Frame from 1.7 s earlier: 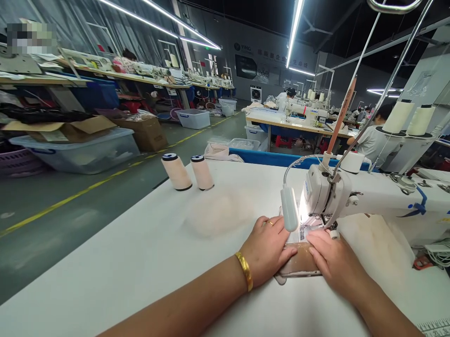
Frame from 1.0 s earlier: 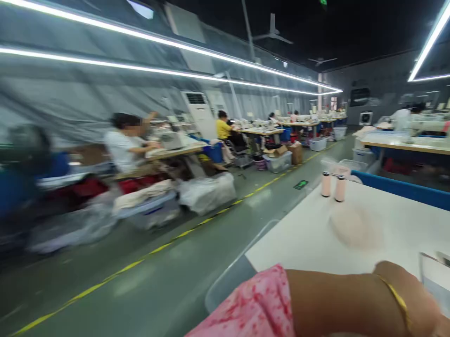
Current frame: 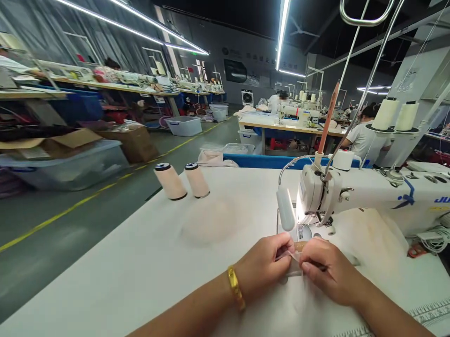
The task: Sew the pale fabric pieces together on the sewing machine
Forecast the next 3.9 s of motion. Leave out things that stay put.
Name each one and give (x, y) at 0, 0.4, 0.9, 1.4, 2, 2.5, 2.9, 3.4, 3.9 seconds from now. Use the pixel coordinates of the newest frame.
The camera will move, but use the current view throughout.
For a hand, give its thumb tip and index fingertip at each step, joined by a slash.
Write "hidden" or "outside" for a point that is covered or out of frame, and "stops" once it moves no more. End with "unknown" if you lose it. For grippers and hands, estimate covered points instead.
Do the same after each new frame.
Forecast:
sheer pale fabric piece: (295, 286) (300, 285) (301, 283) (302, 284) (304, 283) (302, 283) (304, 276) (303, 267) (303, 258)
left hand: (289, 263)/(287, 263) (300, 253)/(295, 263) (304, 253)/(302, 266) (302, 254)/(296, 270) (305, 258)/(301, 260) (292, 247)/(295, 251) (299, 252)/(298, 266) (296, 248)/(303, 255) (296, 251)/(299, 253)
right hand: (303, 265)/(309, 277) (303, 257)/(304, 254) (303, 254)/(304, 255) (305, 253)/(306, 258) (307, 252)/(310, 262) (307, 246)/(309, 254) (309, 247)/(308, 260) (313, 243)/(304, 244) (316, 242)/(306, 244)

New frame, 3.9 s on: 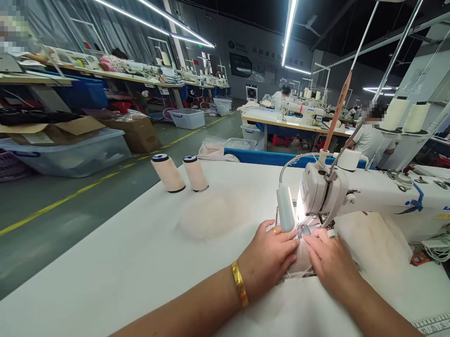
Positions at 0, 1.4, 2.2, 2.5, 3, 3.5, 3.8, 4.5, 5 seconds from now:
sheer pale fabric piece: (301, 260) (300, 245) (298, 254) (298, 255) (297, 251) (298, 246) stops
left hand: (294, 253)/(297, 254) (296, 243)/(299, 254) (289, 251)/(292, 262) (283, 255)/(285, 271) (288, 246)/(285, 261) (287, 240)/(285, 253) (289, 238)/(286, 251) (286, 239)/(286, 251) (285, 240)/(286, 251)
right hand: (314, 245)/(304, 246) (311, 245)/(308, 258) (311, 258)/(306, 269) (310, 258)/(300, 266) (311, 252)/(300, 256) (312, 248)/(300, 250) (313, 249)/(307, 261) (312, 248)/(299, 247) (313, 248)/(299, 246)

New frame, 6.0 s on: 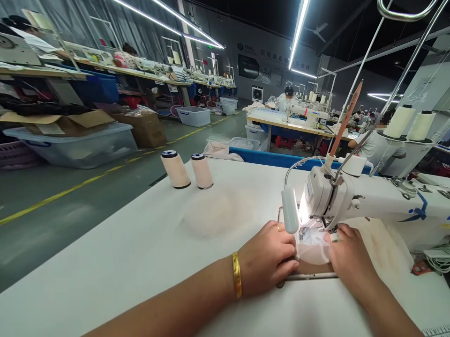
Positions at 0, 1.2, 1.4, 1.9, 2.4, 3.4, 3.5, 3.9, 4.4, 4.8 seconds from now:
sheer pale fabric piece: (311, 249) (304, 249) (304, 247) (304, 239) (302, 235) (275, 240) (262, 256) (252, 291) (204, 236) (215, 215)
left hand: (295, 263)/(291, 266) (294, 263)/(296, 272) (295, 258)/(298, 267) (293, 248)/(296, 258) (290, 242)/(291, 251) unknown
right hand: (329, 242)/(319, 248) (319, 256)/(302, 258) (319, 253)/(302, 252) (321, 258)/(300, 257) (319, 255)/(303, 256) (300, 275)/(278, 272) (285, 276)/(266, 256) (245, 330)/(253, 295) (227, 221)/(241, 217) (232, 191)/(248, 179)

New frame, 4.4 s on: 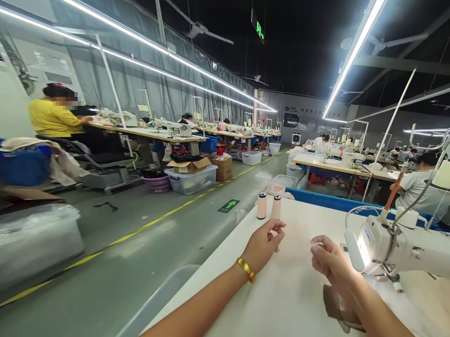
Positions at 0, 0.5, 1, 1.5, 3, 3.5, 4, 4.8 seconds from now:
sheer pale fabric piece: (295, 255) (289, 241) stops
sheer pale fabric piece: hidden hidden hidden (399, 303) (371, 333) stops
left hand: (284, 234)/(285, 228) (273, 221)/(276, 216) (290, 238)/(290, 227) unknown
right hand: (312, 245)/(313, 245) (302, 223)/(308, 214) (310, 250)/(312, 231) outside (371, 310)/(376, 313) (368, 299)/(370, 302) (369, 299)/(374, 308) (370, 304)/(377, 314)

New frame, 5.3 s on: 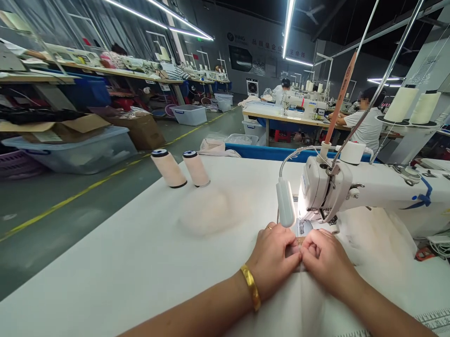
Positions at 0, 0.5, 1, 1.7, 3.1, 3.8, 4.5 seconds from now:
sheer pale fabric piece: (302, 281) (303, 275) (306, 268) (307, 259) (307, 238) (302, 253) (304, 234)
left hand: (295, 253)/(292, 258) (299, 249)/(295, 265) (296, 254)/(299, 259) (300, 255)/(301, 252) (307, 244)/(294, 256) (306, 254)/(298, 263) (296, 236)/(299, 248)
right hand: (307, 251)/(310, 257) (309, 242)/(307, 252) (312, 241)/(301, 242) (314, 238)/(303, 237) (315, 241)/(316, 254) (312, 254)/(314, 266) (317, 233)/(310, 240)

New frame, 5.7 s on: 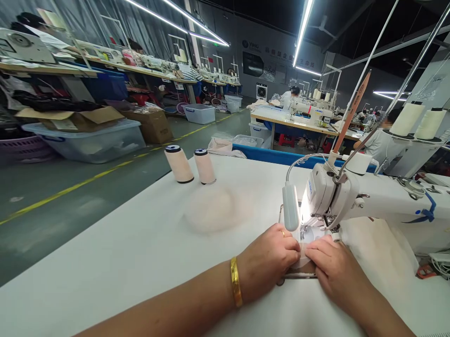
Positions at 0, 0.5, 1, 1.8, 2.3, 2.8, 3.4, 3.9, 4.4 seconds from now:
sheer pale fabric piece: (304, 251) (304, 243) (304, 236) (302, 264) (303, 262) (304, 254) (303, 250) (305, 236) (303, 235)
left hand: (289, 258)/(296, 267) (289, 244)/(289, 258) (294, 241)/(294, 246) (290, 259)/(286, 267) (293, 256)/(292, 266) (289, 262)/(293, 276) (289, 264)/(289, 277) (286, 253)/(293, 260) unknown
right hand: (321, 259)/(305, 263) (324, 258)/(304, 252) (322, 253)/(303, 244) (319, 258)/(311, 271) (320, 256)/(306, 263) (320, 258)/(304, 264) (316, 261)/(307, 274) (322, 255)/(305, 256) (325, 254)/(304, 240)

